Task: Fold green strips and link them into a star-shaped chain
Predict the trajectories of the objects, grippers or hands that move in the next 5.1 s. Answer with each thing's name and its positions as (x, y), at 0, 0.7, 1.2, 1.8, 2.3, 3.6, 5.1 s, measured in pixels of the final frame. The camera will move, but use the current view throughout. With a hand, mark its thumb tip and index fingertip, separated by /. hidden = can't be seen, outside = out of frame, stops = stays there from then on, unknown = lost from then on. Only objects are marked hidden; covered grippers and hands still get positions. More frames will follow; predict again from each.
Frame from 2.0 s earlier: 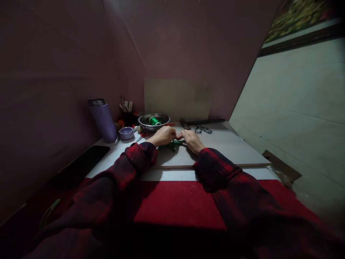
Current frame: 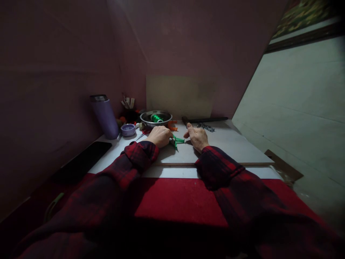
left hand: (167, 137)/(173, 138) (168, 137)/(173, 138) (167, 137)/(173, 138) (167, 137)/(173, 138) (167, 137)/(173, 138) (168, 138)/(173, 139) (170, 130)/(169, 131)
right hand: (187, 124)/(184, 137) (184, 129)/(183, 136) (185, 133)/(184, 137) (186, 138)/(187, 141) (185, 139)/(186, 142) (186, 139)/(187, 142) (179, 139)/(176, 141)

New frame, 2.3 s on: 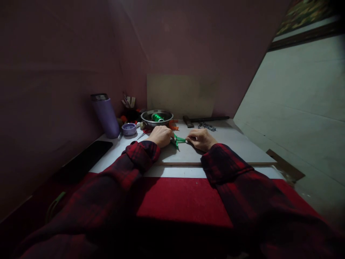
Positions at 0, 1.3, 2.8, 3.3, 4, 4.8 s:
left hand: (168, 137)/(174, 138) (169, 137)/(174, 138) (171, 129)/(170, 131) stops
right hand: (187, 138)/(188, 142) (188, 138)/(189, 141) (180, 139)/(177, 141) stops

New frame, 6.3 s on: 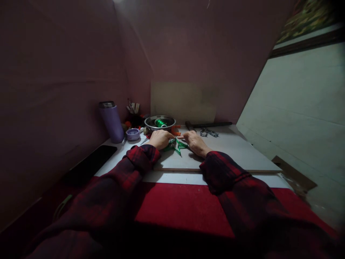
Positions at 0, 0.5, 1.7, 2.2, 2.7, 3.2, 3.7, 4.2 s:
left hand: (168, 138)/(174, 138) (168, 139)/(175, 138) (167, 138)/(169, 139) stops
right hand: (184, 134)/(178, 139) (182, 135)/(177, 139) (182, 137)/(177, 139) (183, 137)/(178, 139) (183, 138)/(177, 140) (182, 138)/(178, 140) (182, 138)/(178, 140) (177, 142)/(171, 141)

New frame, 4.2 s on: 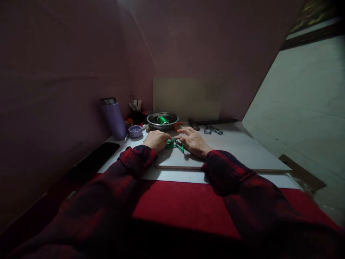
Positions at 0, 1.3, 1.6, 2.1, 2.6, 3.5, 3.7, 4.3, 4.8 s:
left hand: (167, 139)/(171, 138) (164, 140)/(171, 139) (164, 141)/(171, 140) (164, 141)/(171, 140) (164, 141)/(171, 140) (160, 138)/(163, 139) (160, 137)/(163, 138) (160, 140)/(163, 141) (162, 141)/(164, 143)
right hand: (180, 139)/(174, 138) (182, 136)/(176, 138) (180, 129)/(177, 129) (179, 132)/(177, 132) (180, 132)/(176, 133) (176, 136)/(174, 139) stops

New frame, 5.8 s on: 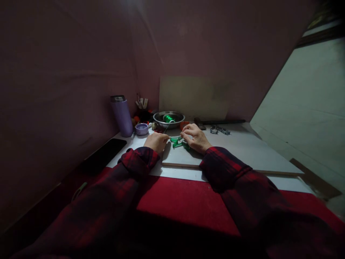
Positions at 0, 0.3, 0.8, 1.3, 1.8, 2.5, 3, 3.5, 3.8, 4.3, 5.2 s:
right hand: (181, 134)/(181, 139) (182, 132)/(181, 139) (183, 129)/(181, 140) (182, 130)/(181, 139) (182, 130)/(178, 133) (185, 135)/(177, 135) (185, 136)/(177, 136) (190, 133)/(186, 133) stops

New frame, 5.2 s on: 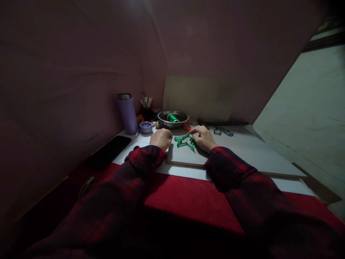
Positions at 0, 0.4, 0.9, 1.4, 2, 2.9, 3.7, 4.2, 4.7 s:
left hand: (170, 139)/(172, 139) (176, 140)/(177, 141) (180, 140)/(181, 141) (184, 136)/(184, 137) (180, 136)/(179, 136) (173, 140)/(180, 138) (173, 140)/(180, 139) (172, 139)/(179, 139) (173, 138)/(176, 139)
right hand: (194, 134)/(189, 135) (194, 134)/(188, 136) (193, 134)/(188, 136) (193, 135)/(188, 136) (189, 137)/(185, 139) (188, 133)/(183, 140) stops

